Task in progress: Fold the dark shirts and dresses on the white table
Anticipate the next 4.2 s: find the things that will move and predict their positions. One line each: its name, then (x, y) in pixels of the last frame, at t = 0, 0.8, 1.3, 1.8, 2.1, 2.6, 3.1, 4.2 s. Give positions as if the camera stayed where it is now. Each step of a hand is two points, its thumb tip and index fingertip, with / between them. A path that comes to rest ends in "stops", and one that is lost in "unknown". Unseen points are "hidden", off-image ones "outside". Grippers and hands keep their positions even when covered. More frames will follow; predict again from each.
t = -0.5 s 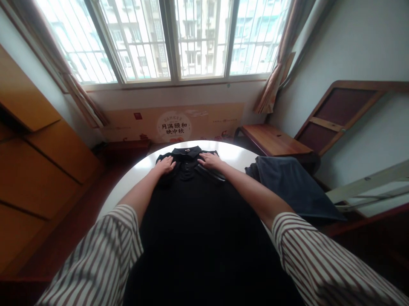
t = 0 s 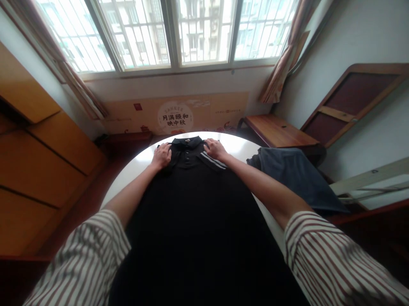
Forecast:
black polo shirt: (193, 204) (196, 233) (198, 229) (198, 221) (194, 191) (196, 179) (196, 181) (192, 180)
left hand: (172, 152)/(172, 148) outside outside (49, 273)/(70, 260) (135, 159)/(135, 160) (158, 150)/(157, 146) (150, 215)/(160, 205) (136, 211)/(145, 203)
right hand: (204, 147)/(204, 144) outside/(282, 304) outside unknown

